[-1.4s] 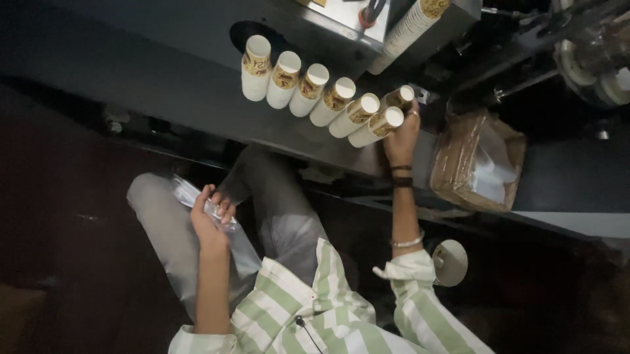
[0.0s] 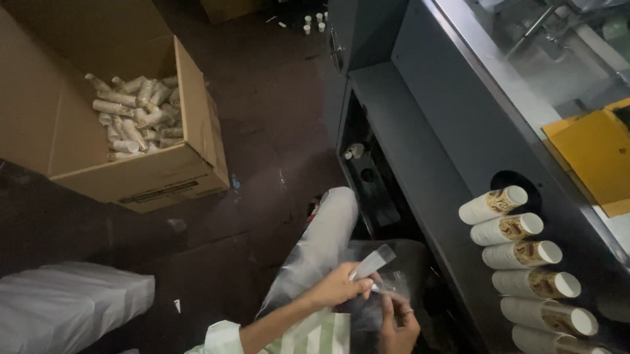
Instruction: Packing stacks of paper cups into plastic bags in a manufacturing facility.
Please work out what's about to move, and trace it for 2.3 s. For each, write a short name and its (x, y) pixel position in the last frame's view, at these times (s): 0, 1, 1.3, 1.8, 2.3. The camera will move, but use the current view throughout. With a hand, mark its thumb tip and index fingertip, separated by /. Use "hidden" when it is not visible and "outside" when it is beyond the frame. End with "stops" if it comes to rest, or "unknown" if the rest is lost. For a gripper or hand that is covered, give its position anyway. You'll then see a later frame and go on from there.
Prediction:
bunch of clear plastic bags: (356, 274) (356, 282) (351, 271) (352, 274) (364, 291)
single clear plastic bag: (390, 290) (382, 297) (378, 302) (368, 302) (387, 327)
left hand: (372, 285)/(378, 286) (369, 287)/(369, 286) (371, 281)/(374, 283) (372, 296)/(369, 293) (379, 317)/(374, 314)
right hand: (386, 298)/(385, 297) (394, 298)/(390, 304) (392, 299)/(387, 295) (384, 296)/(383, 280) (411, 327)/(399, 338)

